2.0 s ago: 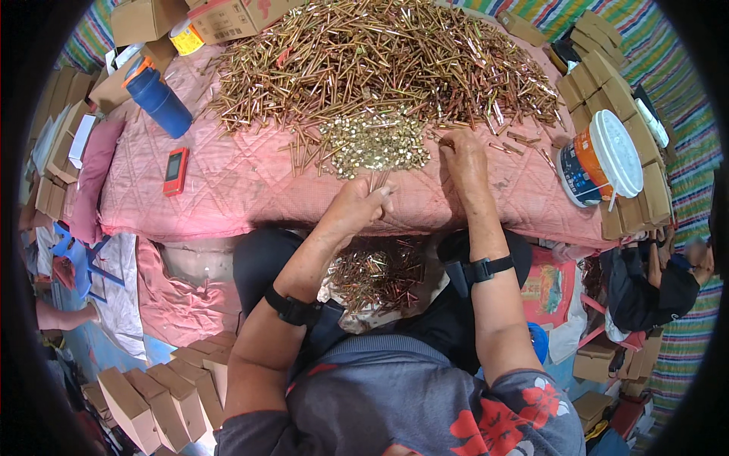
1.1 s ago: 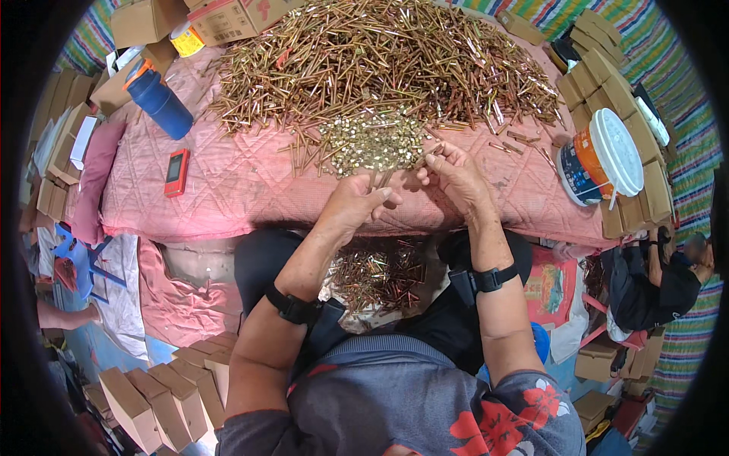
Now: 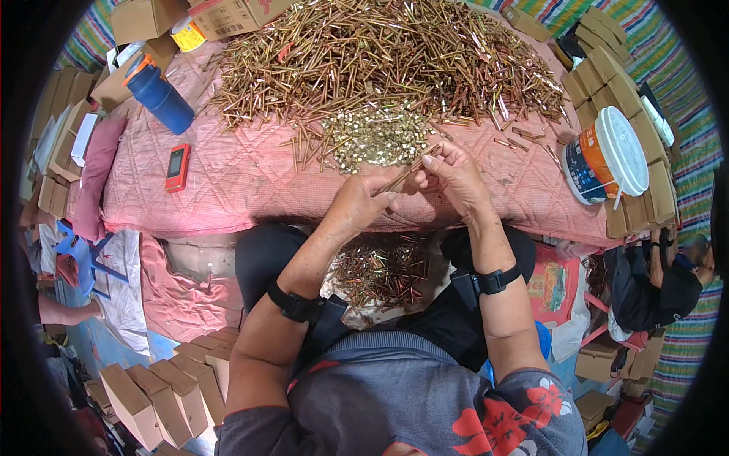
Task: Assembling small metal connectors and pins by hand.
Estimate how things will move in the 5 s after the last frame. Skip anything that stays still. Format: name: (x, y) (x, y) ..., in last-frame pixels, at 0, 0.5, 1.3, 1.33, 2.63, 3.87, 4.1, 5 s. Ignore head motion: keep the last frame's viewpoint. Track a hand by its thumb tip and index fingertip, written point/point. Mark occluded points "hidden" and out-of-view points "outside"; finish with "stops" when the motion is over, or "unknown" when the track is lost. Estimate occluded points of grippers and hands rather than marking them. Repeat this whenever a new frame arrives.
bunch of brass sleeves: (388, 182) (380, 174) (369, 169) (370, 169) (382, 178) (392, 192) (380, 175) (382, 177)
brass pin: (417, 163) (403, 175) (390, 171) (391, 171) (408, 181) hidden hidden hidden
brass pin: hidden hidden hidden hidden hidden hidden (443, 133) (417, 159)
left hand: (398, 196)/(415, 172) (393, 178)/(399, 176) (384, 174)/(389, 175) (386, 176)/(390, 177) (396, 187)/(400, 189) (399, 197)/(400, 204) (393, 184)/(398, 189) (392, 184)/(395, 193)
right hand: (427, 155)/(425, 157) (404, 182)/(403, 177) (424, 161)/(426, 157) (424, 160)/(426, 158) (422, 171)/(421, 168) (425, 162)/(426, 164) (454, 136)/(454, 129) (436, 145)/(434, 147)

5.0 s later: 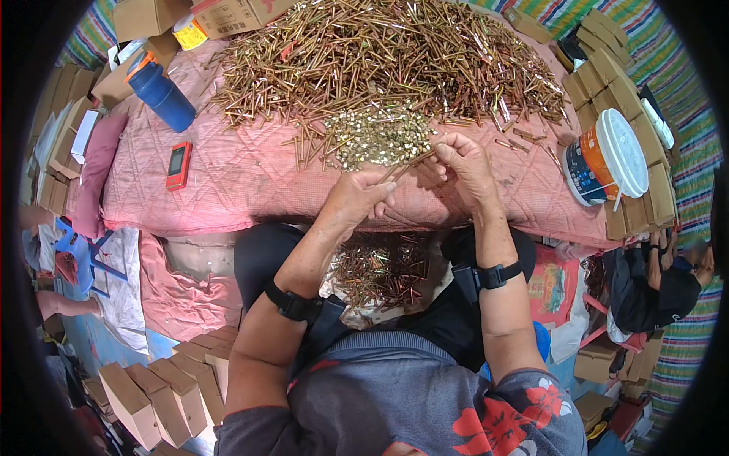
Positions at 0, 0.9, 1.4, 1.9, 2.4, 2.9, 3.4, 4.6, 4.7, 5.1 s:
bunch of brass sleeves: (385, 177) (372, 166) (377, 167) (380, 171) (379, 170) (380, 172) (388, 176) (389, 175) (389, 175) (405, 199)
brass pin: (419, 160) (390, 163) (394, 166) (402, 168) (401, 168) (403, 170) (404, 179) (405, 180) (405, 180) hidden
left hand: (395, 184)/(398, 192) (381, 166)/(386, 177) (386, 173)/(391, 178) (390, 176)/(396, 179) (389, 175)/(395, 177) (391, 178)/(396, 181) (394, 183)/(398, 190) (394, 183)/(397, 191) (395, 183)/(398, 191) (405, 206)/(409, 209)
right hand: (439, 145)/(436, 147) (423, 166)/(423, 160) (424, 154)/(424, 152) (418, 159)/(415, 153) (419, 161)/(416, 156) (418, 163)/(415, 157) (415, 167)/(414, 165) (414, 168)/(416, 169) (414, 168)/(416, 170) (446, 138)/(446, 132)

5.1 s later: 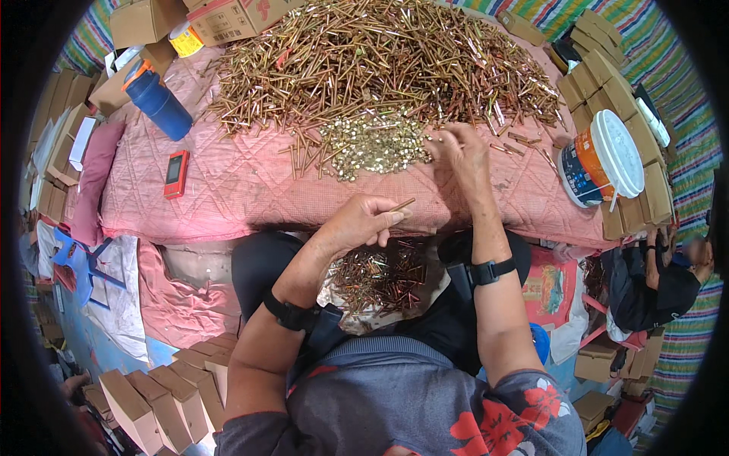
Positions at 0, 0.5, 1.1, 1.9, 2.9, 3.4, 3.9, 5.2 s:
bunch of brass sleeves: (401, 205) (383, 184) (371, 180) (372, 182) (385, 183) hidden hidden hidden
brass pin: (454, 129) (445, 133) (418, 174) (419, 166) (411, 180) (396, 180) hidden hidden
left hand: (401, 212)/(405, 216) (389, 190)/(395, 199) (386, 180)/(394, 187) (388, 191)/(389, 194) (389, 194)/(388, 199) (385, 180)/(389, 187) (396, 168)/(398, 171) (379, 178)/(383, 183)
right hand: (441, 144)/(441, 138) (459, 138)/(455, 131) (433, 172)/(429, 167) (431, 158)/(427, 161) (423, 168)/(421, 172) (408, 179)/(405, 178) (421, 166)/(413, 157) (406, 158)/(405, 163)

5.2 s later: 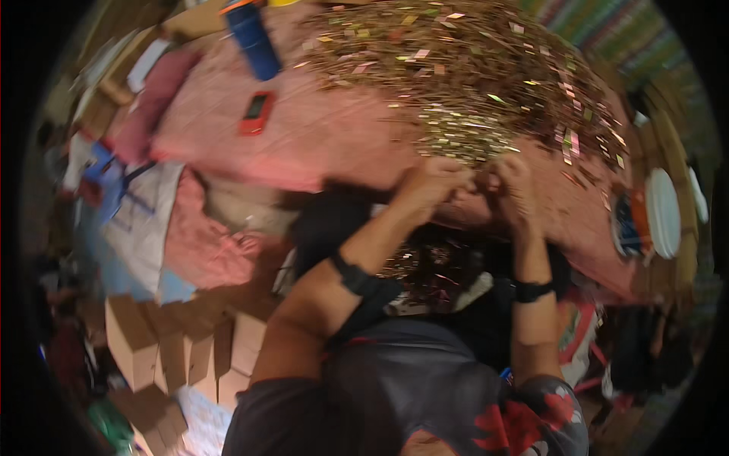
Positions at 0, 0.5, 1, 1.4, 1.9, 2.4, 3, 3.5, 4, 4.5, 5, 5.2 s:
brass pin: hidden hidden hidden hidden hidden hidden (534, 158) (518, 166) (495, 178) (485, 173) stops
left hand: (473, 173)/(474, 179) (476, 177)/(477, 184) (474, 178)/(474, 183) (474, 184)/(472, 190) (473, 186)/(470, 191) (473, 185)/(469, 192) (471, 179)/(474, 189) (477, 187)/(480, 189) (478, 190)/(479, 192) (480, 180)/(479, 180) stops
right hand: (500, 162)/(498, 167) (505, 173)/(503, 166) (505, 173)/(503, 168) (501, 178)/(501, 171) (493, 175)/(495, 174) (498, 174)/(501, 181) (539, 159)/(540, 155) (525, 160)/(526, 157) (514, 169)/(513, 167) (531, 171)/(530, 167) (522, 179)/(525, 175) (509, 177)/(515, 176)

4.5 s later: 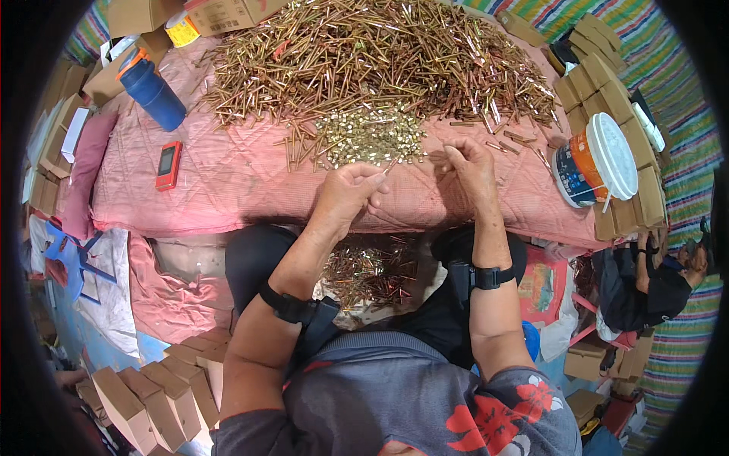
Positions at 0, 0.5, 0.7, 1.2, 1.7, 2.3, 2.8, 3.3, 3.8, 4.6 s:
brass pin: (388, 169) (390, 169) (392, 170) (401, 172) (398, 177) (399, 173) (403, 180) (406, 183) (398, 183) (398, 183)
left hand: (384, 178)/(385, 177) (384, 177)/(384, 177) (384, 178)/(385, 178) (387, 182)/(388, 183) (387, 185)/(388, 186) (389, 183)/(390, 184) (391, 187)/(391, 191) stops
right hand: (442, 152)/(441, 148) (436, 162)/(438, 157) (420, 164)/(427, 161) (417, 166)/(417, 161) (410, 174)/(408, 169) (416, 163)/(411, 158) (418, 173)/(413, 167) (419, 179)/(415, 173) (407, 169)/(410, 172) (409, 172)/(410, 175)

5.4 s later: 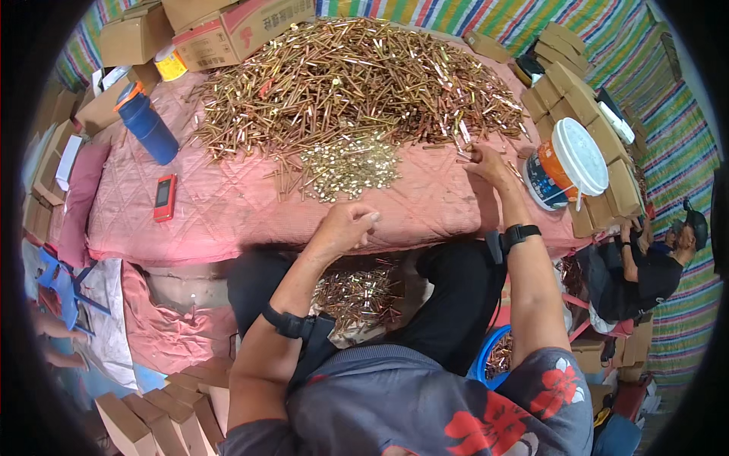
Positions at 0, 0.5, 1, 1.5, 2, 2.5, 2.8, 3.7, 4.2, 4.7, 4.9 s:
left hand: (375, 214)/(377, 220) (352, 200)/(351, 194) (380, 191)/(374, 156) (388, 186)/(379, 152) (295, 193)/(281, 174) (307, 173)/(288, 158) (305, 172)/(292, 158) (265, 176)/(262, 163) (268, 180)/(258, 180) (269, 183)/(258, 186) (264, 177)/(254, 178)
right hand: (466, 168)/(472, 156) (428, 161)/(433, 149) (448, 193)/(447, 169) (446, 195)/(443, 168) (401, 177)/(417, 153) (394, 181)/(416, 158) (398, 181)/(419, 160) stops

